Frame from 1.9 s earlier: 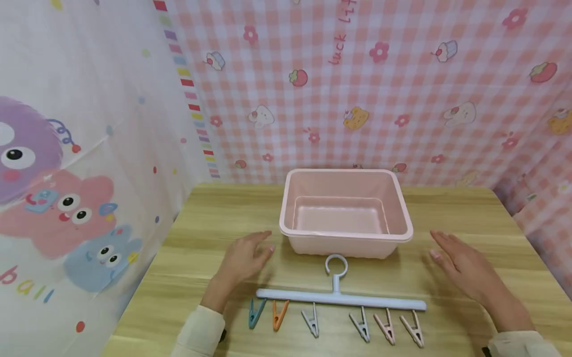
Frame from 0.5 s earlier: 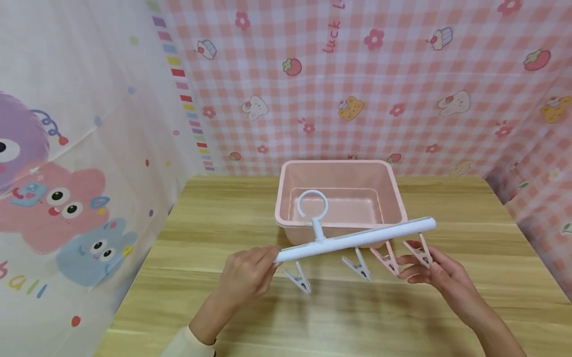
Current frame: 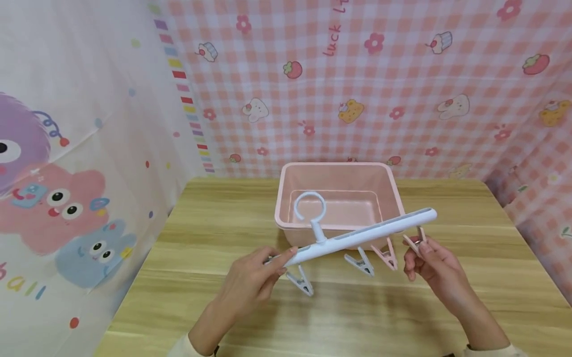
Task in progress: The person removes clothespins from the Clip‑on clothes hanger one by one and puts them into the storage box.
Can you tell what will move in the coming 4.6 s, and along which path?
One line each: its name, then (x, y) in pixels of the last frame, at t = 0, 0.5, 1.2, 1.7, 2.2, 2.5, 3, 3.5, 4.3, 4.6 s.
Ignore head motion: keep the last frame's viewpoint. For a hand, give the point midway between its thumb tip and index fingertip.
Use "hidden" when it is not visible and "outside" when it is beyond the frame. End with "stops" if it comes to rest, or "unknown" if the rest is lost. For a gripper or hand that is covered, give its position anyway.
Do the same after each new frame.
light blue clip-on hanger: (324, 247) (330, 255) (329, 253) (326, 249) (323, 242) (321, 239) (320, 237) stops
pale pink clothespin: (418, 246) (421, 247) (422, 243) (430, 234) (421, 235) (422, 232) stops
left hand: (290, 255) (308, 268) (309, 264) (305, 259) (300, 252) (297, 248) stops
right hand: (404, 243) (408, 245) (409, 242) (418, 231) (410, 236) (409, 233) (415, 227) stops

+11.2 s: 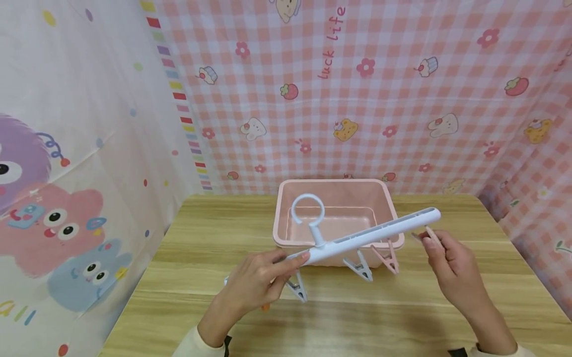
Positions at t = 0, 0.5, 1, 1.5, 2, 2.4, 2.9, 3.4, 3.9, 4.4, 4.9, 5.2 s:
light blue clip-on hanger: (322, 251) (321, 252) (321, 252) (323, 250) (315, 243) (312, 243) (306, 240) (317, 237) stops
pale pink clothespin: (429, 237) (431, 236) (425, 243) (433, 234) (430, 246) (416, 257) (383, 244) (347, 231) (347, 231) (347, 231) (347, 231) hidden
pink clothespin: (390, 260) (389, 260) (389, 261) (393, 260) (378, 248) (371, 247) (364, 240) (375, 239) (386, 229) (387, 232) (389, 231) (394, 230)
gray-blue clothespin: (361, 268) (361, 268) (362, 269) (364, 269) (351, 258) (346, 257) (340, 253) (350, 249) (350, 248) (354, 249) stops
left hand: (297, 260) (297, 261) (298, 260) (300, 261) (292, 255) (289, 254) (283, 251) (294, 247) stops
right hand: (414, 237) (420, 233) (415, 242) (429, 231) (414, 245) (399, 252) (381, 209) (364, 234) (374, 229) (376, 235) (376, 233) (388, 231)

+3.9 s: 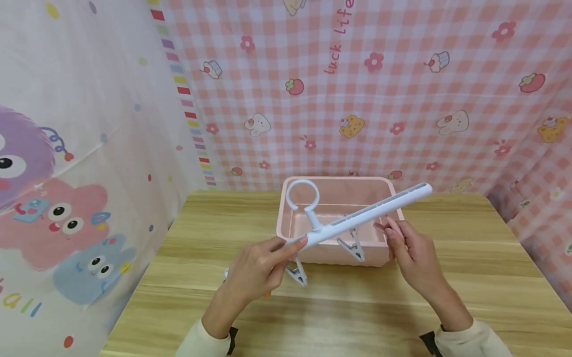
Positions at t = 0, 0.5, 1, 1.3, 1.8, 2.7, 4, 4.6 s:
right hand: (379, 229) (381, 235) (381, 233) (394, 232) (382, 240) (387, 231) (387, 231) (383, 237)

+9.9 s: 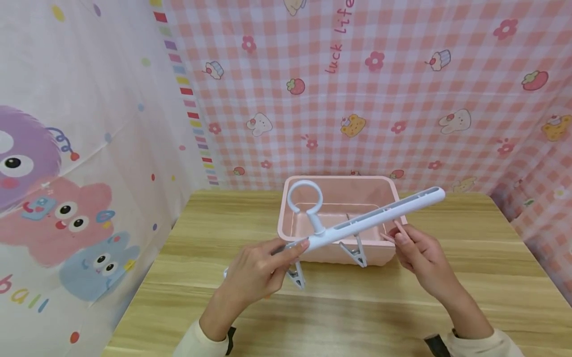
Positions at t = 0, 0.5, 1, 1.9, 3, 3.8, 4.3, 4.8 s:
light blue clip-on hanger: (322, 237) (321, 237) (322, 237) (321, 239) (312, 227) (317, 229) stops
gray-blue clothespin: (357, 253) (355, 253) (356, 252) (358, 260) (344, 238) (354, 238) (365, 231) (360, 237)
left hand: (299, 250) (298, 250) (299, 250) (298, 249) (291, 239) (296, 240) stops
right hand: (385, 236) (390, 233) (386, 237) (397, 220) (348, 225) (345, 240) (358, 233) (356, 243)

